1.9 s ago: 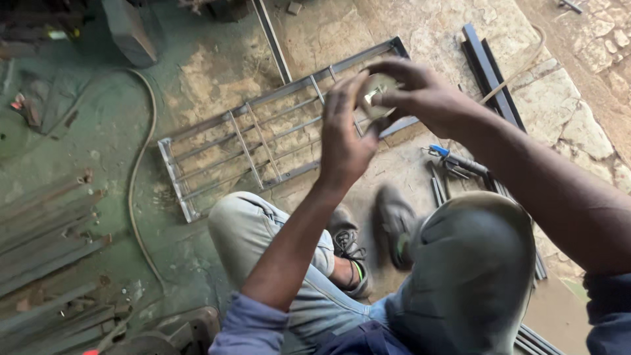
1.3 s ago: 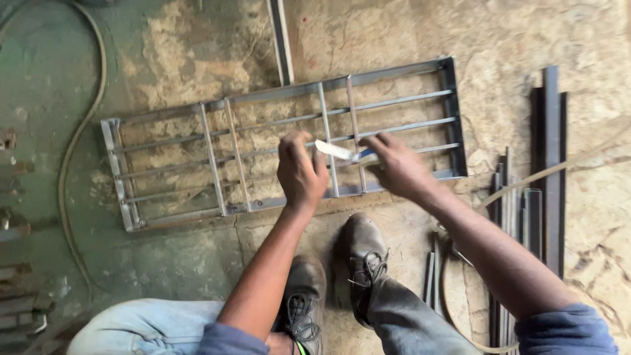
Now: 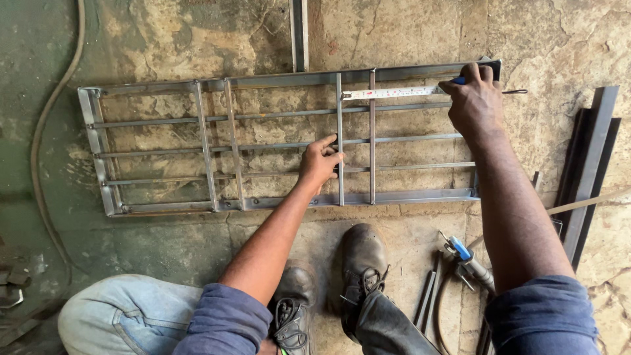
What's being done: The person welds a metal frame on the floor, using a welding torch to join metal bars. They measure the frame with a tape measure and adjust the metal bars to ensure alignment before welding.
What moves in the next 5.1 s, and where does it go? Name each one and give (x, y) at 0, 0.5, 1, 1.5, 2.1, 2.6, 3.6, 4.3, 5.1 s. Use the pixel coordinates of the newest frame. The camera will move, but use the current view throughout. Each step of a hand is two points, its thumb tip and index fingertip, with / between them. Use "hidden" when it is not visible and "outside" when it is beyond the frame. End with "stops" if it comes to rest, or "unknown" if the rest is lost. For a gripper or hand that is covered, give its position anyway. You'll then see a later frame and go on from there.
blue tape measure: (459, 83) (463, 82) (475, 129) (452, 193) (454, 189) (458, 85) (450, 95) (462, 84) (462, 88)
right hand: (462, 97)/(439, 87) (466, 97)/(442, 87) (475, 138)/(450, 133) (462, 203)/(436, 190) (460, 196)/(438, 189) (469, 102)/(441, 89) (457, 110)/(432, 95) (468, 99)/(444, 88) (459, 96)/(441, 89)

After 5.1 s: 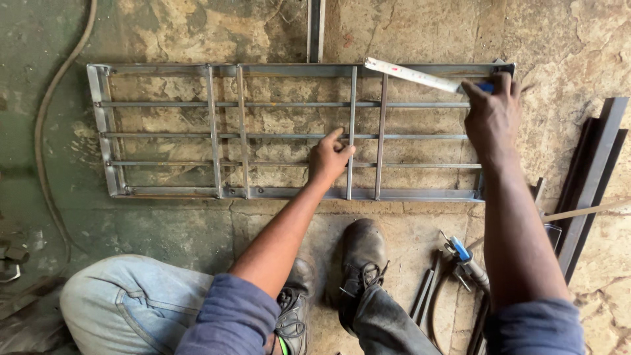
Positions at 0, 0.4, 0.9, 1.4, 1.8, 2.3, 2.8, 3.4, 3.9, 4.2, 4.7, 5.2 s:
blue tape measure: (484, 88) (421, 151) (450, 125) (454, 143) (452, 222) (452, 213) (467, 103) (464, 97) (543, 192) (525, 211) (520, 212) (520, 214)
short steel crossbar: (352, 132) (351, 146) stops
left hand: (351, 148)/(339, 126) (305, 142)/(294, 141) (239, 130)/(214, 126) (243, 148)/(218, 145) (255, 217)/(229, 210) (255, 218)/(231, 217) (338, 225)/(331, 219) (344, 215)/(340, 209) (344, 216)/(342, 211) stops
right hand: (479, 95)/(463, 87) (432, 163)/(407, 134) (464, 142)/(435, 110) (467, 152)/(437, 141) (467, 230)/(438, 218) (457, 223)/(436, 212) (471, 117)/(448, 109) (469, 114)/(445, 100) (537, 204)/(520, 193) (527, 224)/(505, 210) stops

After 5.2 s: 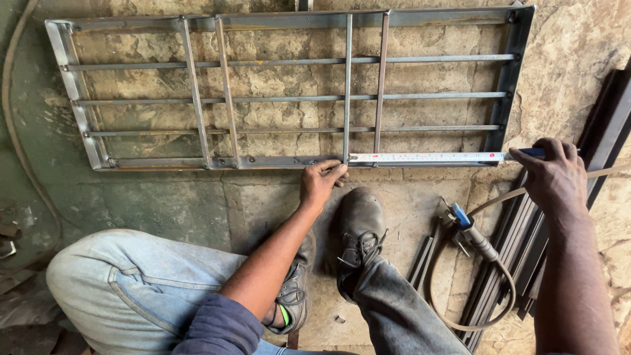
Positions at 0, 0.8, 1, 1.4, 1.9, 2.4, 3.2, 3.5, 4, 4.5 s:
blue tape measure: (532, 153) (571, 69) (565, 53) (557, 33) (553, 38) (567, 111) hidden hidden hidden hidden
short steel crossbar: (348, 90) (345, 100) (341, 102) (338, 99) (337, 101) (343, 105) (343, 105) (341, 106) (346, 108) (346, 109)
blue-tipped welding electrode holder: (473, 234) (473, 234) (473, 234) (473, 234) (473, 234) (473, 234) (462, 247) (436, 256) (378, 243) (371, 236)
left hand: (344, 167)/(344, 164) (344, 90)/(320, 63) (343, 86)/(322, 62) (340, 83)/(330, 61) (339, 84)/(330, 62) (332, 85)/(322, 66) (342, 166)/(335, 117) (346, 148)/(344, 81) stops
right hand: (539, 167)/(512, 153) (566, 85)/(551, 77) (562, 71)/(548, 65) (558, 52)/(541, 46) (555, 53)/(535, 49) (552, 129)/(543, 103) (462, 260)/(471, 237) (431, 268)/(448, 245) (379, 257)/(384, 228) (374, 250)/(378, 220)

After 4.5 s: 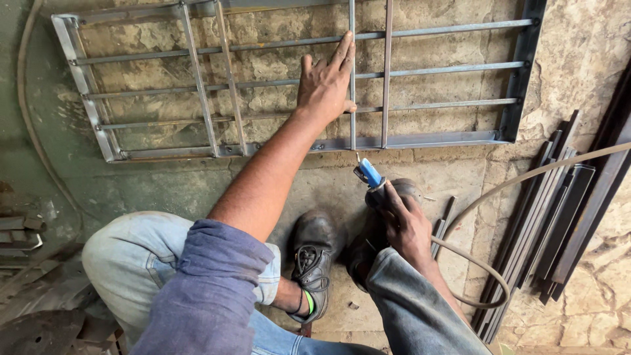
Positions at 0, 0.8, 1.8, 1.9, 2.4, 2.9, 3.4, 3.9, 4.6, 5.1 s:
short steel crossbar: (353, 72) (350, 72) (346, 69) (348, 68) (346, 65) (347, 63) (345, 62) stops
blue-tipped welding electrode holder: (381, 193) (391, 192) (381, 190) (379, 189) (375, 184) (372, 184) (371, 185) (429, 98) outside outside
left hand: (352, 114)/(349, 37) (349, 150)/(348, 147) (345, 103)/(333, 58) (346, 100)/(341, 36) (342, 102)/(338, 25) (340, 88)/(347, 20) (341, 98)/(341, 26) (340, 96)/(341, 17) (325, 63)/(340, 18) (335, 72)/(342, 24)
right hand: (385, 215)/(388, 183) (387, 211)/(398, 183) (383, 211)/(387, 178) (382, 209)/(385, 177) (378, 204)/(380, 173) (384, 199)/(380, 171) (377, 195)/(377, 172) (440, 120)/(448, 87) (386, 7)/outside outside

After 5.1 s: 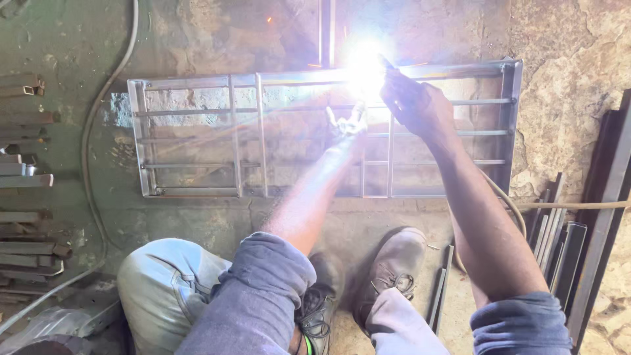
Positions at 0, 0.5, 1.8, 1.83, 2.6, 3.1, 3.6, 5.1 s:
blue-tipped welding electrode holder: (392, 81) (392, 81) (592, 311) (615, 324) hidden hidden hidden hidden
left hand: (355, 143)/(362, 106) (353, 150)/(360, 113) (353, 173)/(369, 140) (355, 180)/(371, 144) outside outside unknown
right hand: (384, 91)/(391, 72) (382, 91)/(382, 71) (473, 299)/(500, 286) (472, 303)/(500, 290) outside outside unknown

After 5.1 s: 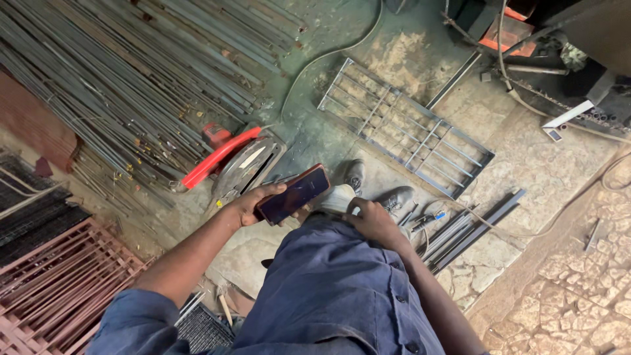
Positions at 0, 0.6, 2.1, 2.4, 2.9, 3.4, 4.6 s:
smartphone: (293, 194) (321, 204) hidden hidden hidden hidden hidden
green cloth: hidden hidden hidden hidden outside outside (530, 316)
left hand: (283, 185)/(300, 188) (312, 213)/(308, 197) (314, 231)/(323, 222) (307, 237)/(316, 233) (314, 234)/(323, 219) (399, 288)/(420, 271) (519, 313)/(525, 308)
right hand: (342, 216)/(347, 209) (343, 195)/(347, 197) (341, 331)/(355, 321) (344, 316)/(349, 314) outside outside (474, 335)/(478, 326)

